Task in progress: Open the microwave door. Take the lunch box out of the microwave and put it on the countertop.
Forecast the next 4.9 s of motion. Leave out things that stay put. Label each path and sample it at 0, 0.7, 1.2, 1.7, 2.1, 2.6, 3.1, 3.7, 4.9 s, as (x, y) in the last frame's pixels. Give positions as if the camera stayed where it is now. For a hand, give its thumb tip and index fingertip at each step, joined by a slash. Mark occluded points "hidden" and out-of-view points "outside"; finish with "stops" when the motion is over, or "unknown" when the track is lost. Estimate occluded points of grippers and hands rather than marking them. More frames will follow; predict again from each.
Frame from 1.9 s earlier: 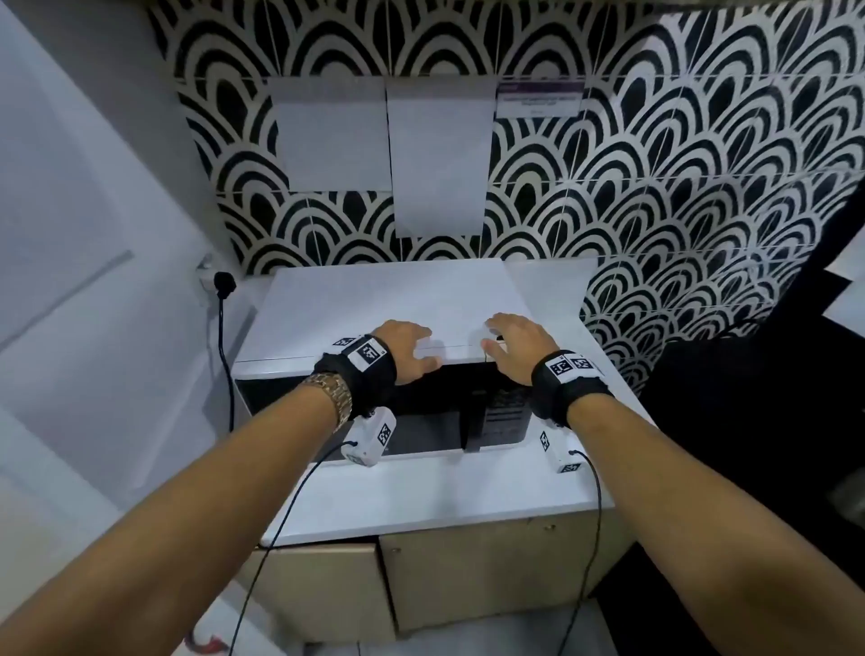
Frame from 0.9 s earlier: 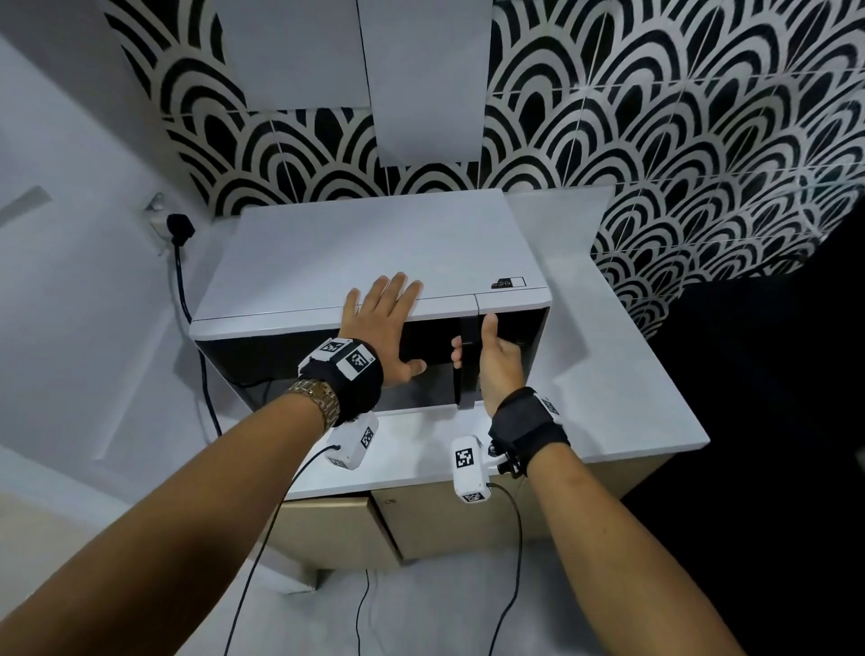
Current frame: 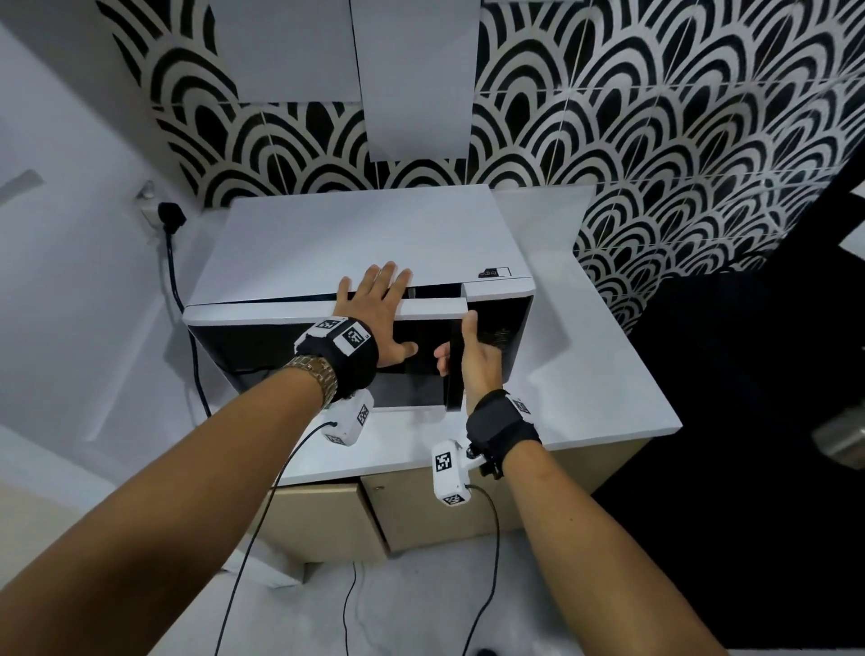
microwave door: (338, 354) (327, 387) (310, 417) (248, 427) (216, 444) (198, 456) (135, 518) stops
green and yellow lunch box: hidden hidden (349, 338) (349, 338) (349, 338) (349, 338) (349, 338) (351, 337) (365, 390)
left hand: (416, 345)/(407, 269) (410, 364)/(400, 352) (363, 430)/(356, 380) (307, 571)/(246, 487) (203, 618)/(108, 544) (234, 549)/(156, 484) (333, 407)/(305, 377) (330, 349)/(324, 352) (333, 375)/(327, 366)
right hand: (467, 312)/(439, 358) (429, 462)/(431, 451) (439, 446)/(444, 447) (332, 494)/(309, 455) (197, 570)/(131, 527) (255, 481)/(220, 440) (371, 392)/(373, 368) (376, 337)/(389, 348) (400, 370)/(404, 362)

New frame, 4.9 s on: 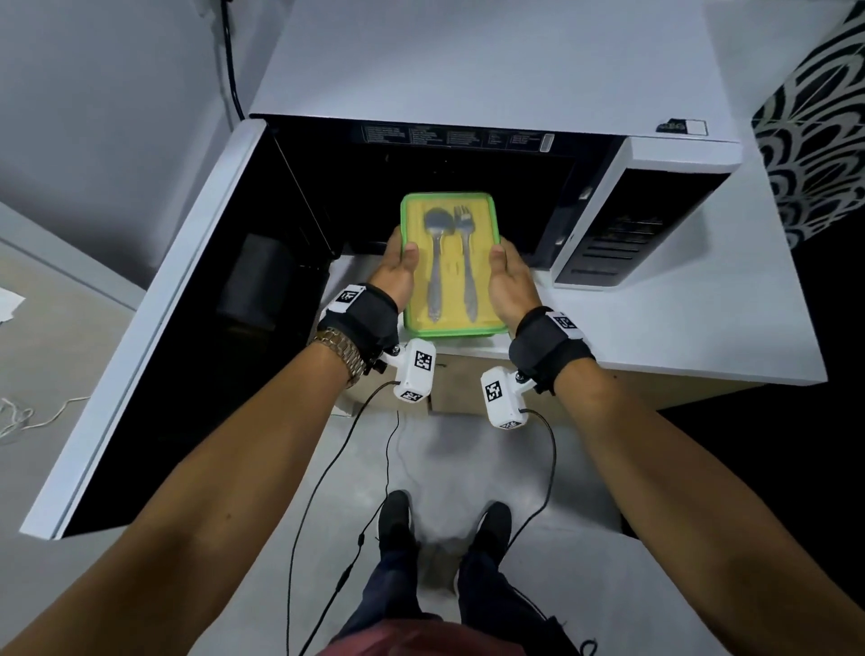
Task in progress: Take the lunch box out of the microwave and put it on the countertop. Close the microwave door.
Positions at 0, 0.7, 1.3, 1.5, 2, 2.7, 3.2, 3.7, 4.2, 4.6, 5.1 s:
green and yellow lunch box: (451, 264) (535, 346) (652, 360) (674, 345) (696, 303) (705, 282) (701, 261) (701, 250) (705, 254) (712, 261) (712, 261)
left hand: (417, 239)/(408, 226) (505, 321)/(503, 300) (625, 336)/(623, 315) (647, 336)/(643, 326) (668, 298)/(657, 303) (719, 359)/(708, 277) (719, 336)/(707, 262) (722, 321)/(710, 249) (723, 333)/(709, 250) (620, 371)/(609, 297) (469, 351)/(445, 282)
right hand: (498, 246)/(501, 237) (588, 338)/(574, 322) (716, 361)/(701, 342) (737, 347)/(711, 343) (754, 298)/(752, 319) (730, 308)/(741, 275) (737, 286)/(733, 257) (737, 274)/(733, 247) (732, 279)/(741, 248) (642, 322)/(641, 313) (472, 308)/(475, 283)

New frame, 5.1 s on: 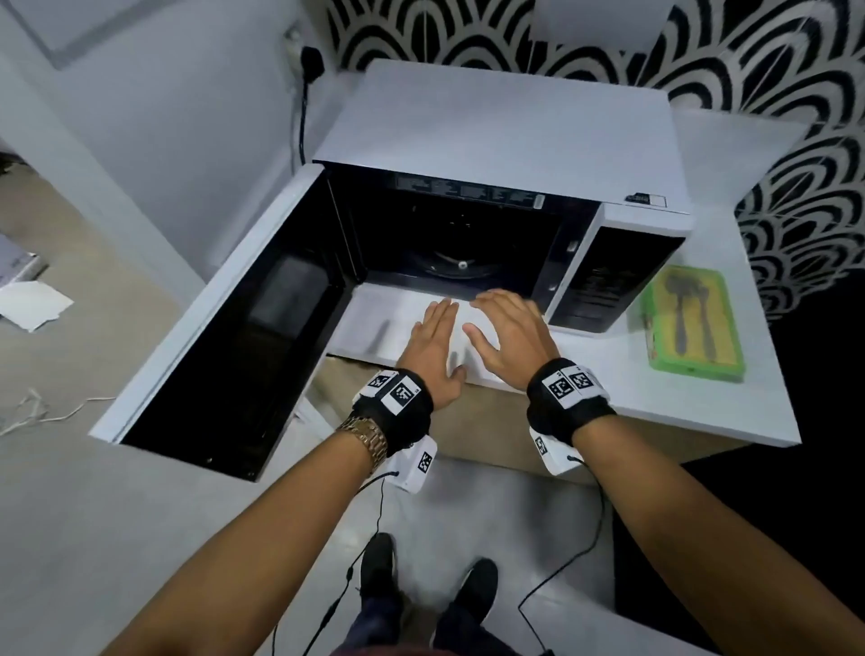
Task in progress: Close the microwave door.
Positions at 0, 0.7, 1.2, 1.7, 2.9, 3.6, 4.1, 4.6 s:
microwave door: (243, 331) (243, 331) (301, 310) (365, 305) (413, 277) (427, 259) stops
left hand: (464, 365)/(451, 306) (305, 279)/(309, 215) (277, 356)/(268, 285) (399, 403)/(399, 352) (555, 327)/(558, 238) (505, 236)/(517, 168) (506, 232)/(516, 168) (508, 228)/(517, 169)
right hand: (470, 327)/(476, 310) (307, 312)/(287, 284) (275, 353)/(240, 306) (400, 350)/(350, 299) (536, 227)/(545, 197) (530, 209)/(547, 185) (521, 203)/(546, 192) (524, 200)/(546, 184)

